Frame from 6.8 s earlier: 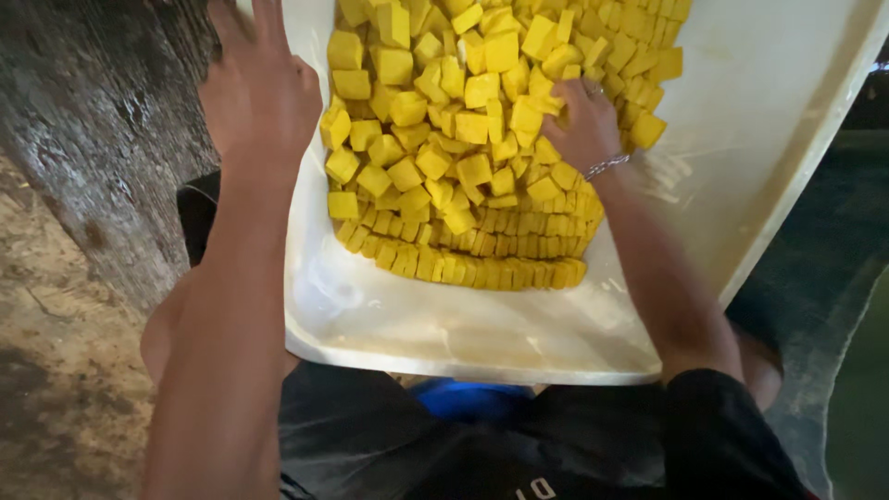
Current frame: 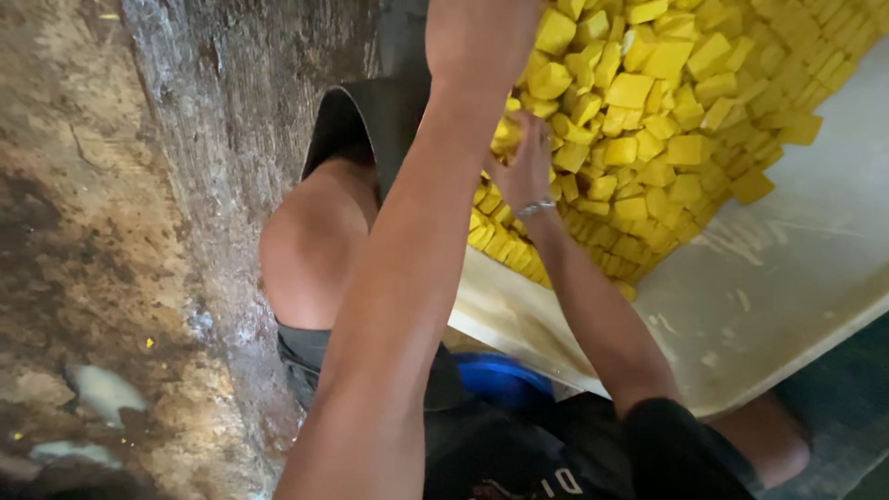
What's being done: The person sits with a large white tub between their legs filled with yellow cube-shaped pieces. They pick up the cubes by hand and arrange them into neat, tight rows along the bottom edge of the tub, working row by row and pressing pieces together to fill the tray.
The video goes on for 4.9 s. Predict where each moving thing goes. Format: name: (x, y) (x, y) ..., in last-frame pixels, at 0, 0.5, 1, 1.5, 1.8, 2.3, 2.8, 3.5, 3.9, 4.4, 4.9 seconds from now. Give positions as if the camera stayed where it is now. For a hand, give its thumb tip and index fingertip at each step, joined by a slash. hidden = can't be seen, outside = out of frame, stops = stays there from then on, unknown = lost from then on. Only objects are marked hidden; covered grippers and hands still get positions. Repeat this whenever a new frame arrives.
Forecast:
small handful of yellow cubes: (506, 133) (503, 115) (615, 246) (602, 273) stops
stack of yellow cubes: hidden hidden hidden hidden hidden hidden (645, 150) (689, 106) (714, 109) (675, 93) (651, 109)
right hand: (478, 153)/(511, 117) (470, 152)/(494, 95) (619, 278)/(610, 234) (609, 291)/(591, 249) (596, 272)/(595, 271) (632, 223)/(649, 204) (632, 163)/(655, 152) (683, 105)/(724, 96) (697, 105)/(736, 101) (650, 109)/(721, 88) (639, 129)/(692, 90)

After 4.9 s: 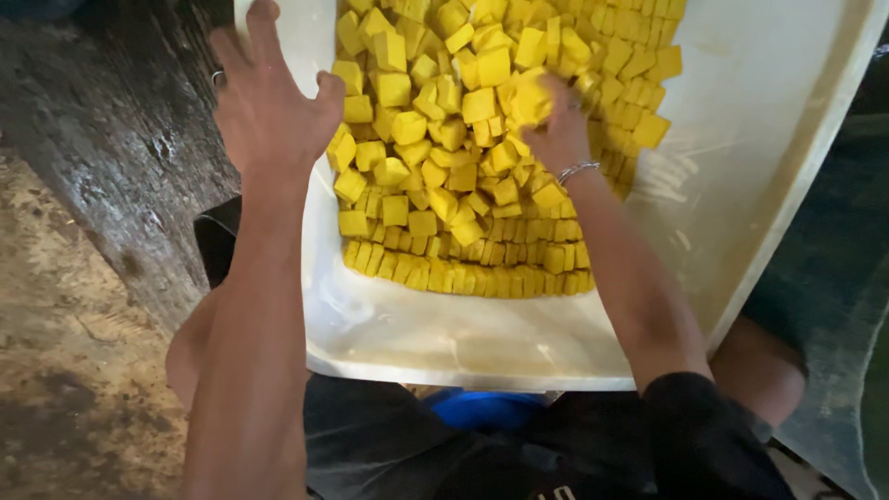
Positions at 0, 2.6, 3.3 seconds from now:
handful of yellow cubes: hidden (464, 174) (481, 116)
right hand: (529, 122)/(554, 71) (474, 194)/(472, 176) (495, 149)/(488, 128)

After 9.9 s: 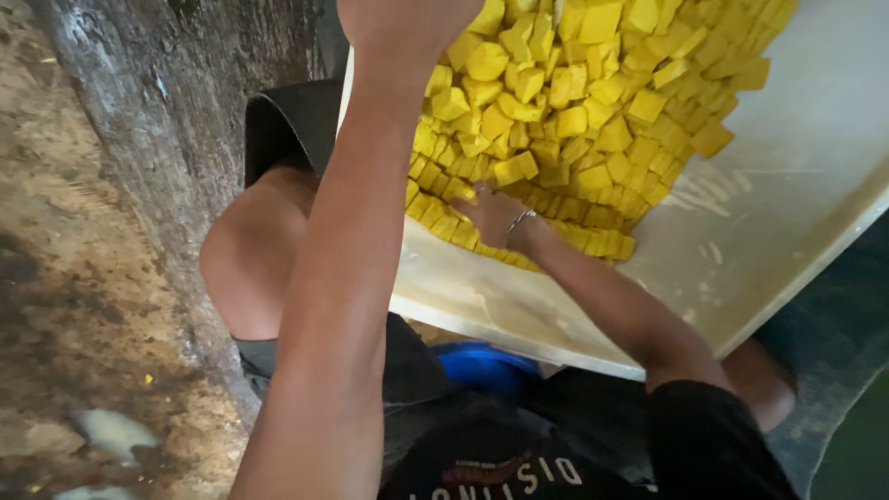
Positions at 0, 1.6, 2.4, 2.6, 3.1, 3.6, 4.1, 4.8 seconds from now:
stack of yellow cubes: hidden hidden hidden hidden outside outside (548, 86) (447, 140)
right hand: (478, 220)/(450, 196) (495, 179)/(519, 154) (487, 88)/(485, 47) (487, 78)/(492, 25) (478, 42)/(468, 2) (513, 8)/outside (533, 105)/(580, 44) (444, 172)/(456, 110)

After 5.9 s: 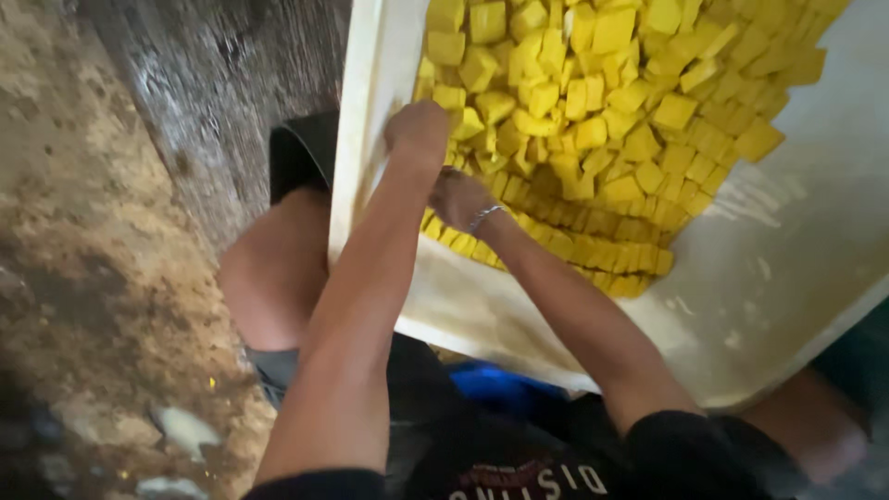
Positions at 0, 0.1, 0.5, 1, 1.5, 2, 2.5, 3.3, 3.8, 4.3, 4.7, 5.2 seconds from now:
small bunch of yellow cubes: hidden hidden (457, 96) (478, 101) hidden hidden hidden hidden hidden hidden hidden hidden
yellow cube: hidden hidden hidden hidden hidden hidden hidden (626, 150) (631, 148) outside hidden hidden
left hand: (434, 122)/(432, 123) (443, 105)/(441, 106) (454, 100)/(444, 73) (460, 53)/(467, 82) (486, 44)/outside (490, 85)/(478, 26) (485, 85)/(473, 32) (530, 75)/(526, 72) (605, 94)/(614, 78) (564, 56)/(565, 32) (538, 77)/(533, 41) (526, 55)/(526, 43)
right hand: (439, 204)/(436, 192) (454, 165)/(457, 142) (489, 135)/(501, 119) (477, 120)/(493, 95) (416, 175)/(417, 154) (418, 159)/(413, 141) (415, 136)/(413, 121) (632, 157)/(640, 137) (640, 155)/(642, 141) outside (679, 121)/(701, 102) (642, 134)/(661, 109)

